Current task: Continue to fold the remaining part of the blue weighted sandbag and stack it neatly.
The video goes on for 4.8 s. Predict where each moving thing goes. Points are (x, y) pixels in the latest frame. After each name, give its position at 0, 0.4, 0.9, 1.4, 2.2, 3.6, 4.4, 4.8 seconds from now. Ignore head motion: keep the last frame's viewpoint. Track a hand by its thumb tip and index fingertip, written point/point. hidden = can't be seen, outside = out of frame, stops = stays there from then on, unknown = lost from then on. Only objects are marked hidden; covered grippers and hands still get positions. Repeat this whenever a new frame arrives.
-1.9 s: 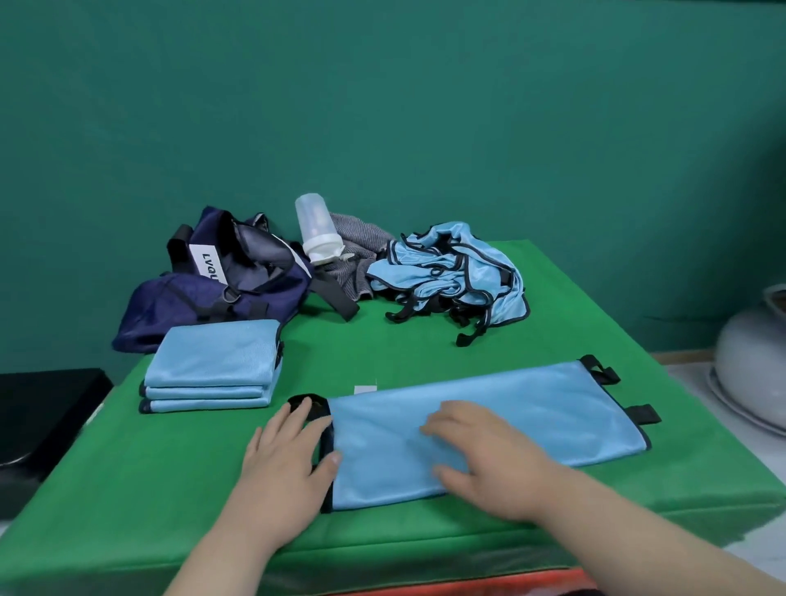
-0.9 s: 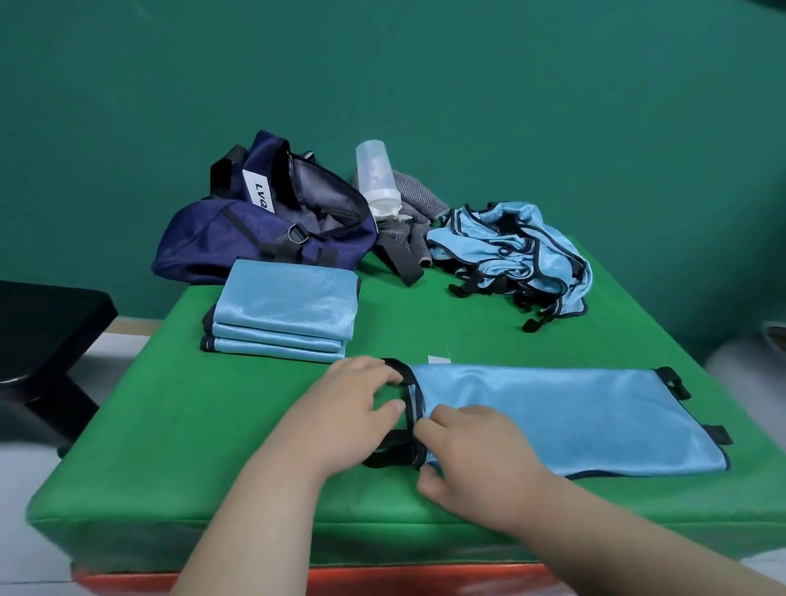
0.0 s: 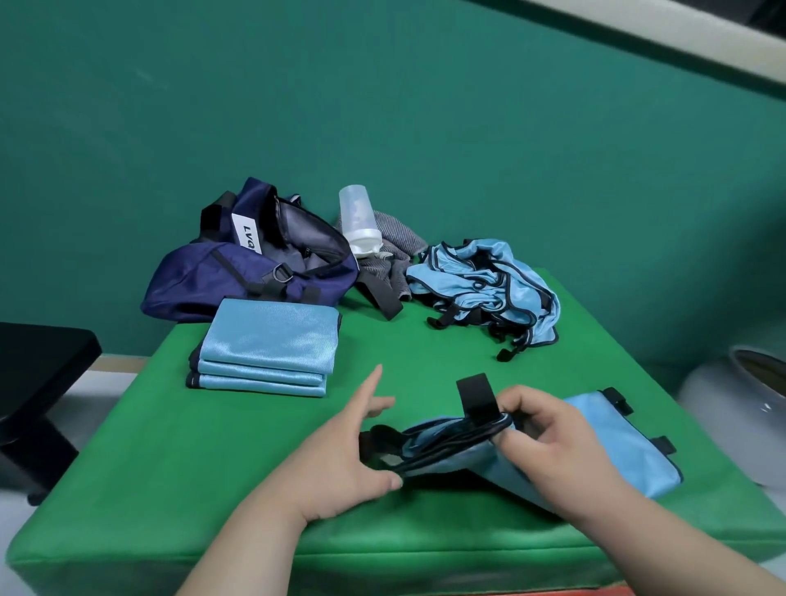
light blue sandbag with black trim: (510, 457) (525, 442) (538, 437) (542, 451) (572, 470) (459, 392) (467, 426) (495, 440)
left hand: (403, 487)/(385, 364) (441, 457)/(446, 419) (478, 472)/(461, 392) (483, 422)/(478, 408) (584, 414)/(508, 389) (424, 311)/(423, 281) (441, 376)/(444, 359) (519, 508)/(474, 508)
right hand: (490, 436)/(483, 430) (537, 411)/(526, 398) (579, 398)/(559, 372) (581, 395)/(572, 374) (668, 398)/(766, 387) (501, 295)/(509, 285) (497, 325)/(494, 315) (552, 447)/(555, 444)

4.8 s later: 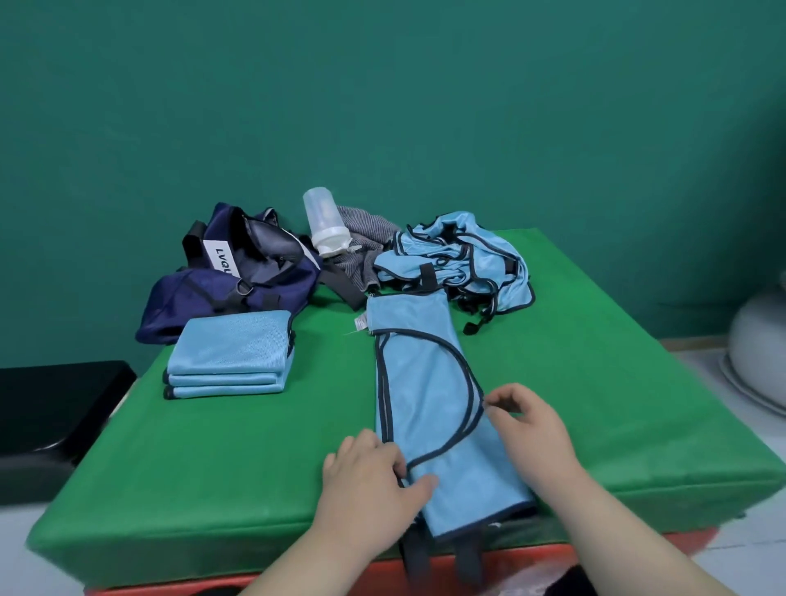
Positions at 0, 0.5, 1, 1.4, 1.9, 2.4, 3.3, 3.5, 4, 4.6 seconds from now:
light blue sandbag with black trim: (436, 412) (430, 409) (424, 409) (419, 400) (408, 401) (412, 418) (419, 478) (423, 446) (424, 421) (417, 421)
left hand: (438, 472)/(403, 476) (382, 456)/(370, 460) (401, 554)/(422, 503) (397, 482)/(412, 446) (388, 470)/(397, 438) (386, 481)/(390, 452) (377, 481)/(374, 452) (375, 397)/(377, 384) (395, 374)/(396, 361) (410, 438)/(406, 367)
right hand: (490, 412)/(486, 409) (489, 473)/(484, 468) (489, 500)/(480, 486) (476, 536)/(461, 466) (470, 486)/(464, 454) (465, 469)/(479, 456) (467, 456)/(476, 440) (450, 387)/(460, 377) (446, 363)/(452, 346) (421, 410)/(428, 360)

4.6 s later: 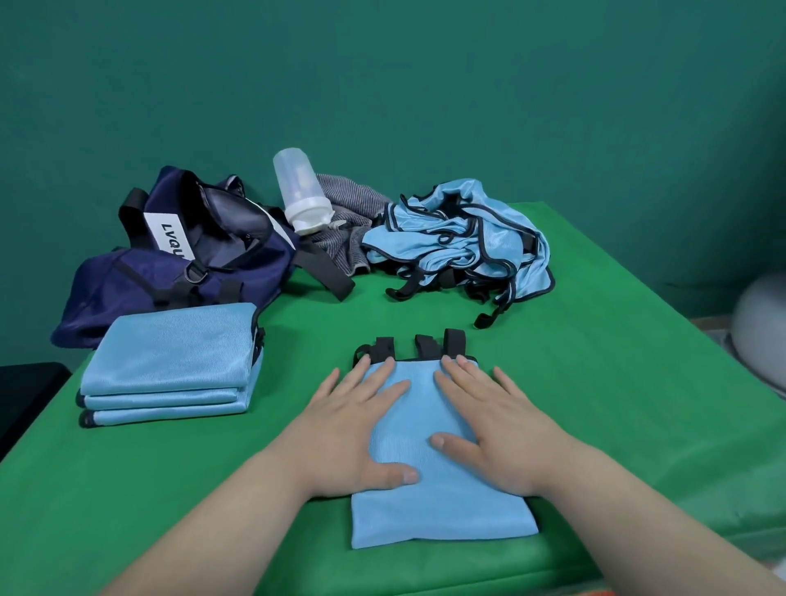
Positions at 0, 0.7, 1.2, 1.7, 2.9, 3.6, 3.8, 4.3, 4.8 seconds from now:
light blue sandbag with black trim: (432, 450) (432, 450) (432, 450) (424, 445) (420, 433) (417, 466) (414, 468) (411, 476) (407, 489)
left hand: (419, 473)/(408, 374) (399, 471)/(393, 397) (408, 588)/(414, 485) (403, 559)/(412, 496) (378, 485)/(379, 459) (369, 440)/(371, 424) (375, 436)/(373, 413) (371, 440)/(366, 404) (405, 479)/(401, 410)
right hand: (432, 433)/(437, 364) (449, 440)/(440, 389) (469, 559)/(449, 480) (470, 539)/(463, 503) (483, 463)/(493, 457) (457, 421)/(468, 433) (454, 427)/(463, 436) (453, 429)/(463, 395) (438, 468)/(442, 397)

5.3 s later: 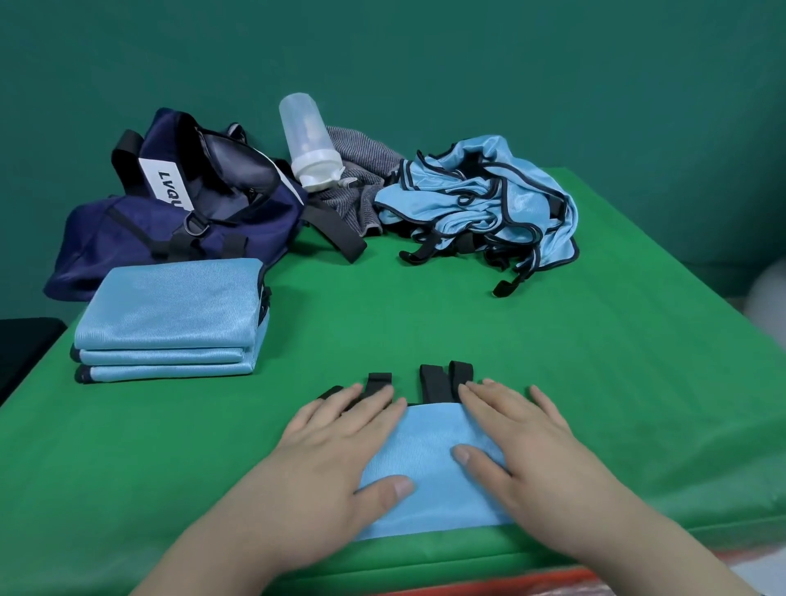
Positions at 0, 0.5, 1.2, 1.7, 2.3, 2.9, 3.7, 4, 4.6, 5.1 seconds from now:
light blue sandbag with black trim: (432, 469) (428, 475) (431, 485) (433, 457) (432, 460) (246, 504) (183, 300) (172, 297) (192, 311) (207, 297)
left hand: (413, 471)/(409, 383) (379, 452)/(388, 393) (380, 457)/(392, 429) (372, 437)/(377, 408) (337, 436)/(353, 397) (117, 508)/(143, 447) (113, 276)/(129, 267) (123, 289)/(136, 263) (138, 300)/(157, 273) (147, 284)/(134, 228)
right hand: (458, 450)/(454, 379) (477, 423)/(451, 392) (475, 449)/(455, 426) (488, 420)/(490, 403) (503, 406)/(507, 380) (352, 449)/(359, 405) (234, 268)/(231, 261) (170, 279)/(181, 238) (195, 313)/(212, 271) (249, 297)/(266, 228)

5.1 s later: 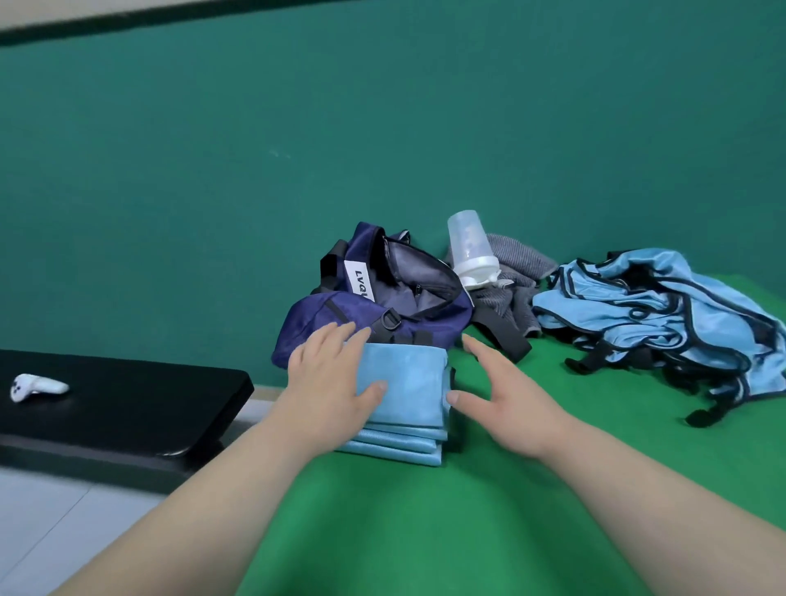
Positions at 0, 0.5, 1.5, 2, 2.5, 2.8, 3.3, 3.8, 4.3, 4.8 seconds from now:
light blue sandbag with black trim: hidden (754, 317) (694, 317) (736, 310) outside outside outside outside outside outside
left hand: (383, 377)/(366, 326) (593, 445)/(581, 387) (657, 405)/(649, 376) (658, 416)/(656, 389) (654, 446)/(659, 420) (664, 485)/(668, 453) (649, 568)/(653, 530) (722, 547)/(670, 542) (684, 477)/(707, 478) (754, 439)/(715, 396)
right hand: (449, 395)/(462, 333) (647, 410)/(642, 360) (708, 315)/(704, 305) outside outside outside outside (773, 537)/(768, 522) outside outside

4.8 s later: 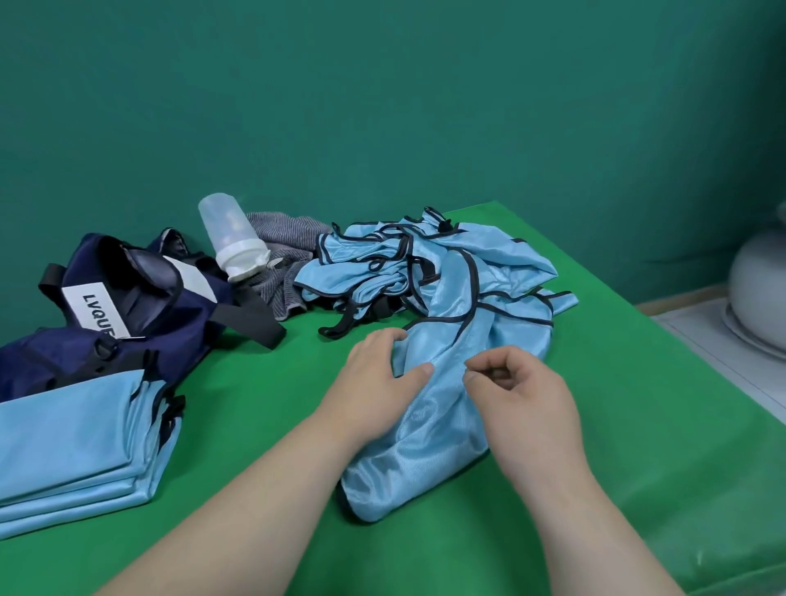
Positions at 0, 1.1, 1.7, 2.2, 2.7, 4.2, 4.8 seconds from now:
light blue sandbag with black trim: (454, 387) (340, 556) (336, 548) (326, 580) (298, 571) (305, 562) outside
left hand: (426, 363)/(408, 332) (253, 546)/(240, 553) (267, 532)/(241, 529) (317, 545)/(307, 485) (232, 485)/(245, 494) (239, 530)/(248, 519) outside/(86, 571)
right hand: (470, 374)/(468, 371) (394, 453)/(373, 433) (388, 426)/(358, 405) (330, 468)/(336, 468) (334, 474)/(367, 465) (387, 430)/(363, 425) (229, 326)/(202, 337)

